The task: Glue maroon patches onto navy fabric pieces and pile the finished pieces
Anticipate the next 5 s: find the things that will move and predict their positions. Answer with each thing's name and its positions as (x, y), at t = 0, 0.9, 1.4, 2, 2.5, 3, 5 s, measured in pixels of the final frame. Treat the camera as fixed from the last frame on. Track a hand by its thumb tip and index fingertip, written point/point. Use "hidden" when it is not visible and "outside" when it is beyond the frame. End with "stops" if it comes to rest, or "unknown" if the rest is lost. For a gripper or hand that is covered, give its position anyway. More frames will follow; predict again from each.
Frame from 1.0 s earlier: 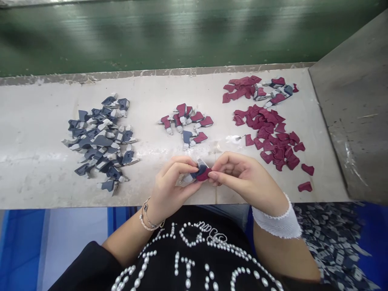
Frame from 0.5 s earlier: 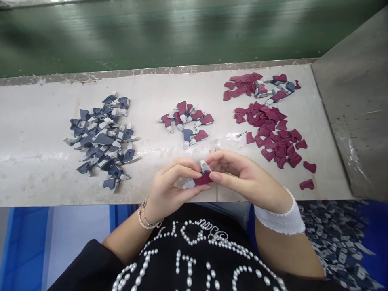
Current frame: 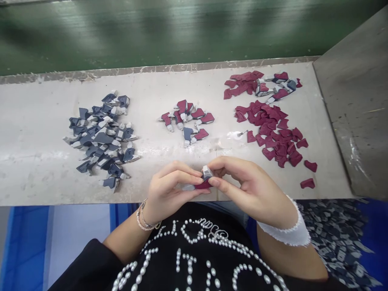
navy and grey piece with maroon patch: (204, 179) (206, 185) (207, 183) (204, 180) (202, 185) (203, 190) hidden
left hand: (207, 192)/(202, 183) (209, 200)/(203, 187) (209, 196)/(207, 186) (202, 188)/(200, 179) (207, 189)/(201, 185) (208, 194)/(204, 193) unknown
right hand: (209, 176)/(208, 180) (215, 185)/(211, 190) (215, 183)/(212, 189) (211, 186)/(197, 178) (216, 188)/(194, 182) (213, 193)/(200, 200) unknown

